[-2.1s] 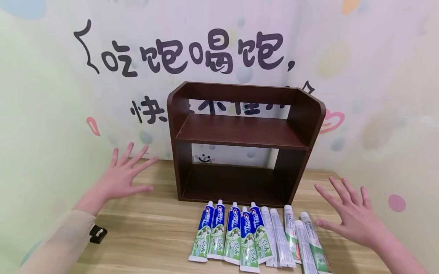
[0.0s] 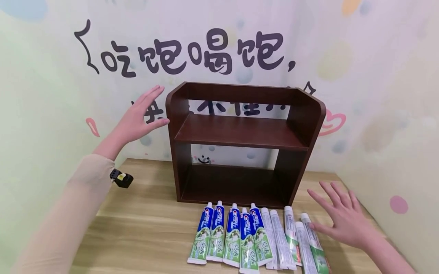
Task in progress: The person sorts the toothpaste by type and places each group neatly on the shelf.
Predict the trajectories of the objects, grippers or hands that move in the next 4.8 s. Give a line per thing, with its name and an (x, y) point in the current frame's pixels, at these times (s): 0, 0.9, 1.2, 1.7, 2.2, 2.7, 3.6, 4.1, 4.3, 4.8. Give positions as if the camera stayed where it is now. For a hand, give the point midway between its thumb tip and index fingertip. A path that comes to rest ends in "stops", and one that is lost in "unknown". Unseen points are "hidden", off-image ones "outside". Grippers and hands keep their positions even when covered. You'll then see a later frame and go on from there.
white and green toothpaste tube: (314, 244) (314, 244) (314, 244) (314, 244) (314, 244) (314, 246) (314, 246) (316, 247) (317, 241) (305, 227)
left hand: (167, 105) (176, 100) (177, 102) (176, 101) stops
right hand: (308, 208) (306, 216) (308, 219) (308, 224) (308, 229) (307, 230) (307, 231) (311, 230) (310, 225) (298, 210)

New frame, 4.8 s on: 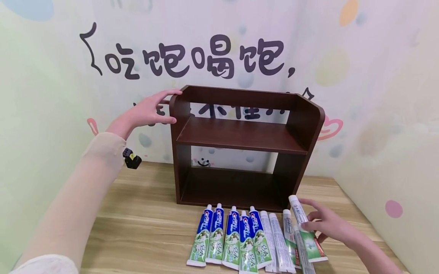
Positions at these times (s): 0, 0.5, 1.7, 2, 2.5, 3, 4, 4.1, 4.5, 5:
white and green toothpaste tube: (305, 228) (291, 216) (252, 173) (241, 155) (225, 129) (215, 111) (201, 109) (200, 108) (197, 116) (194, 121)
right hand: (298, 212) (285, 200) (247, 158) (237, 141) (224, 117) (215, 106) (202, 103) (202, 104) (197, 110) (195, 118)

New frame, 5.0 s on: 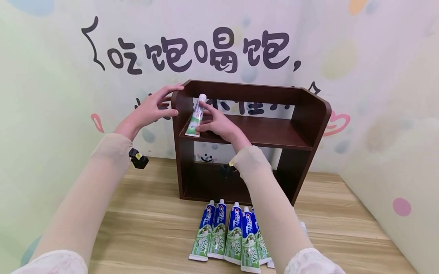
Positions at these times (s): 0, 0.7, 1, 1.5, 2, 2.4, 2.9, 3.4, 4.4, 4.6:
white and green toothpaste tube: (196, 116) (193, 119) (191, 121) stops
right hand: (197, 114) (193, 119) (192, 120) (191, 123) (191, 124) (191, 125) (191, 125) (191, 125) (202, 124) (210, 128)

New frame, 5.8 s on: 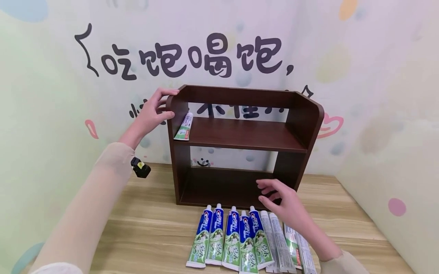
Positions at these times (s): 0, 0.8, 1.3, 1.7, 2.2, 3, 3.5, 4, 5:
white and green toothpaste tube: (305, 255) (305, 255) (305, 255) (305, 255) (305, 255) (306, 255) (309, 256) (315, 254) (317, 255)
right hand: (257, 190) (292, 212) (298, 227) (295, 238) (293, 242) (294, 243) (301, 241) (309, 242) (310, 245)

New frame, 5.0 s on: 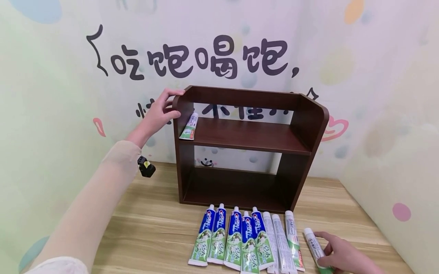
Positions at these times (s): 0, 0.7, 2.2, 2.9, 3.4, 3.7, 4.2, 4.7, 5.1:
white and green toothpaste tube: (320, 256) (319, 257) (292, 219) (275, 190) (272, 178) (269, 168) (257, 149) (244, 135) (234, 127)
right hand: (312, 247) (312, 246) (285, 200) (270, 175) (267, 162) (265, 153) (254, 135) (243, 124) (233, 115)

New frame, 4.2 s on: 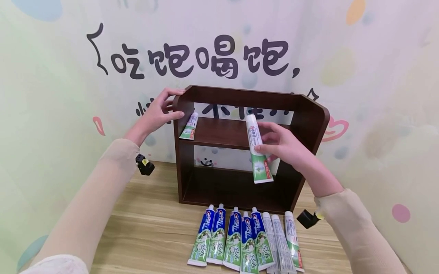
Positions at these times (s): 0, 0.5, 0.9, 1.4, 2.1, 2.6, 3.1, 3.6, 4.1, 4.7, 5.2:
white and green toothpaste tube: (257, 149) (245, 135) (234, 127) (225, 119) (222, 112) (216, 115) (216, 121) (216, 125) (214, 126) (212, 128) (211, 128)
right hand: (254, 135) (244, 123) (234, 115) (228, 106) (222, 107) (218, 110) (218, 117) (214, 122) (212, 125) stops

